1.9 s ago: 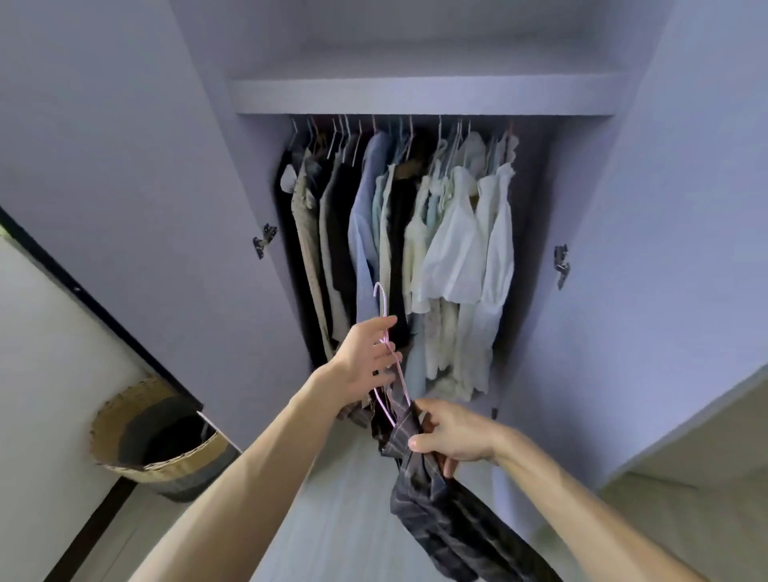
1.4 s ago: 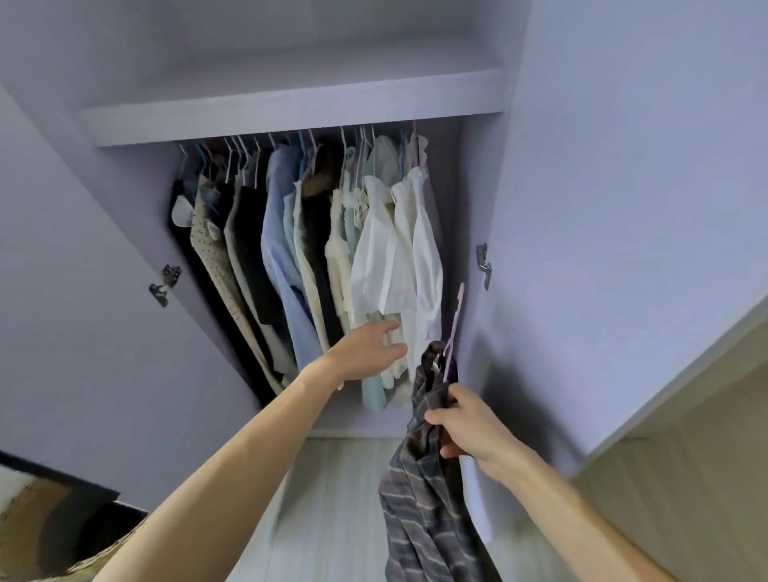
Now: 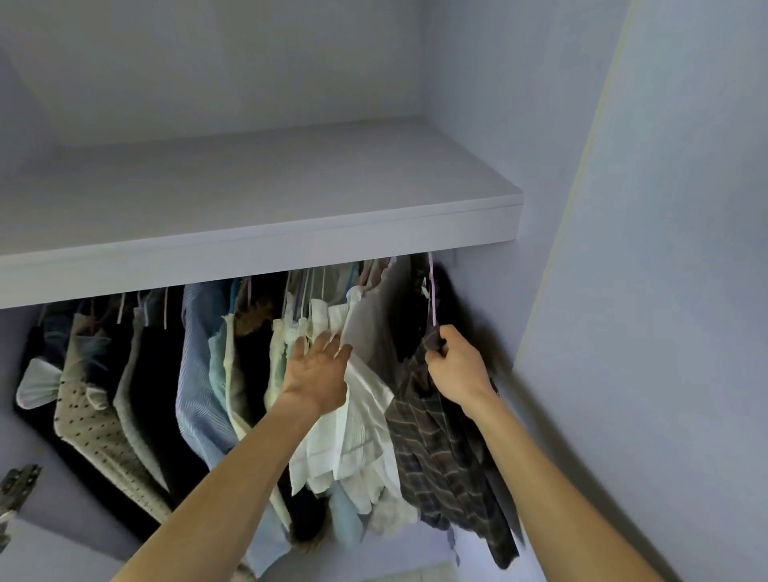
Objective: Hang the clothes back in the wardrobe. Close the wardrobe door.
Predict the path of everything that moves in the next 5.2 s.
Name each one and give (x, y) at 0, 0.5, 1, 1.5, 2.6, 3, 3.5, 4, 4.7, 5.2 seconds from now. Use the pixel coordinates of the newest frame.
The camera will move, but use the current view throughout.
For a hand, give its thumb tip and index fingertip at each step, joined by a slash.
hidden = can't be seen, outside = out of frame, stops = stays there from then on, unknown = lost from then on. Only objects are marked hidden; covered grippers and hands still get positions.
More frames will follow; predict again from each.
dark plaid shirt on pink hanger: (442, 438) (422, 391) (432, 393) (418, 377) (418, 377) (418, 377) hidden hidden hidden hidden
plain light wardrobe door: (672, 324) (672, 324) (672, 324) (672, 324) (740, 503) outside hidden (667, 335) (381, 65) (410, 83)
left hand: (341, 376)/(348, 336) (358, 382)/(361, 344) (382, 390)/(384, 345) (347, 482)/(349, 452) outside unknown
right hand: (433, 352)/(431, 352) (406, 317)/(403, 306) (414, 341)/(426, 308) (427, 444)/(434, 418) outside outside outside outside/(368, 527) (312, 338)/(277, 257) (331, 314)/(301, 245)

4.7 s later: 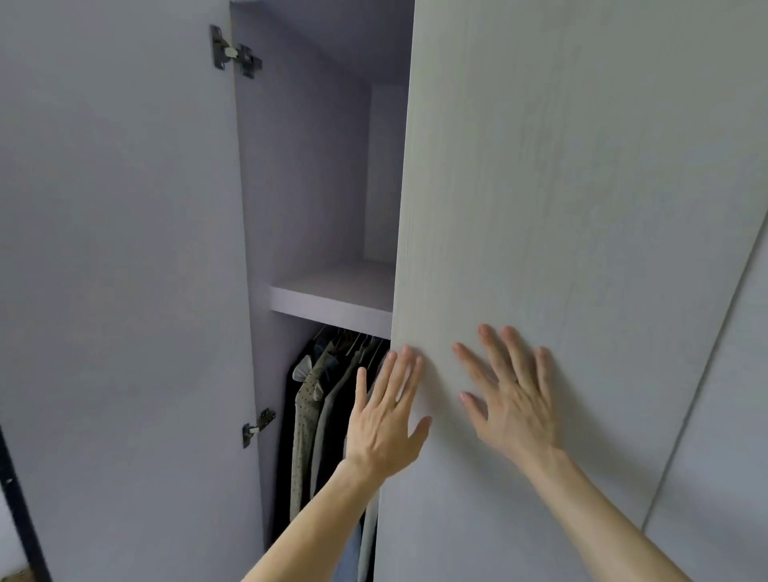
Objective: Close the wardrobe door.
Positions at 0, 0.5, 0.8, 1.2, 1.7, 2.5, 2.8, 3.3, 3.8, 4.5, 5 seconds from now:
plain light wardrobe door: (546, 276) (567, 284) (559, 289) (553, 332) stops
wardrobe door with long black handle: (126, 288) (126, 288) (126, 288) (126, 288) (126, 288) (74, 265) (88, 293) (204, 322) (288, 282) (316, 264) (320, 265)
left hand: (429, 416)/(412, 356) (438, 417)/(421, 355) (405, 412)/(401, 354) (193, 526)/(175, 460) outside outside outside/(2, 356) (189, 378)/(188, 374) (340, 356)/(336, 358) (391, 327)/(385, 332) (398, 322)/(391, 324)
right hand: (466, 389)/(467, 340) (479, 386)/(478, 341) (473, 411)/(468, 359) (361, 467)/(351, 421) (63, 495)/(68, 438) outside/(6, 352) outside/(33, 380) (214, 464)/(224, 412) (322, 435)/(348, 399) (388, 393)/(398, 371) (393, 392)/(408, 360)

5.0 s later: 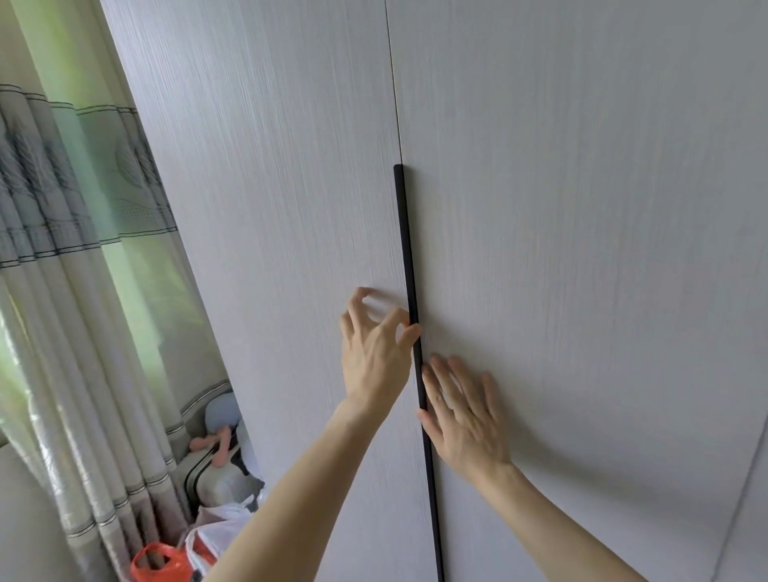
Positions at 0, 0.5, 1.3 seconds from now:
left hand: (416, 323)/(407, 327) (394, 353)/(379, 309) (394, 354)/(381, 311)
right hand: (424, 403)/(434, 363) (423, 407)/(431, 364) (456, 335)/(457, 289)

